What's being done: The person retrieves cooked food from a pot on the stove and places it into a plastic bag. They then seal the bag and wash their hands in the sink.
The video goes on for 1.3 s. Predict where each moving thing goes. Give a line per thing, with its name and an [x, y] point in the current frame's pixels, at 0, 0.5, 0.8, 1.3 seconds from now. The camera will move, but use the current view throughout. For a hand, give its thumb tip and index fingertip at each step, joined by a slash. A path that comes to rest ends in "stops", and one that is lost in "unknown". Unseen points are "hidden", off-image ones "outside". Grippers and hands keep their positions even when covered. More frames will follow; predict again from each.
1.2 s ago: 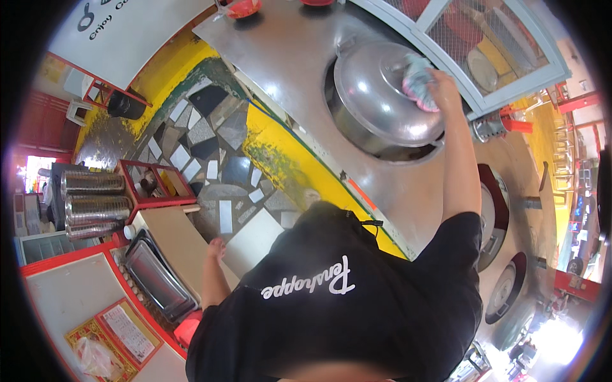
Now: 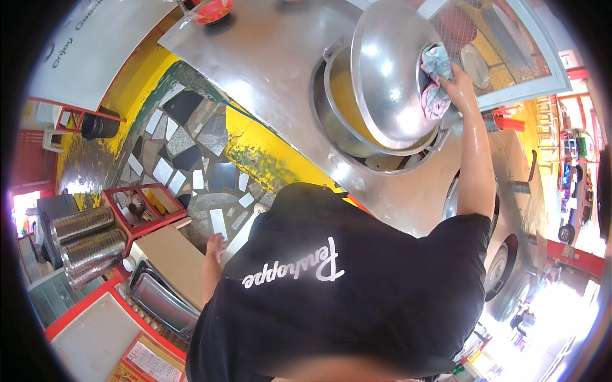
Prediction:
large domed metal pot lid: [400, 76] [382, 97] stops
blue and pink cloth: [435, 81] [405, 86] [404, 86] [270, 91]
left hand: [220, 234]/[221, 233] [230, 252]/[232, 251] [225, 241]/[226, 240] [178, 211]/[181, 212]
right hand: [438, 77]/[444, 66] [408, 80]/[412, 68] [410, 80]/[411, 71] [265, 85]/[279, 65]

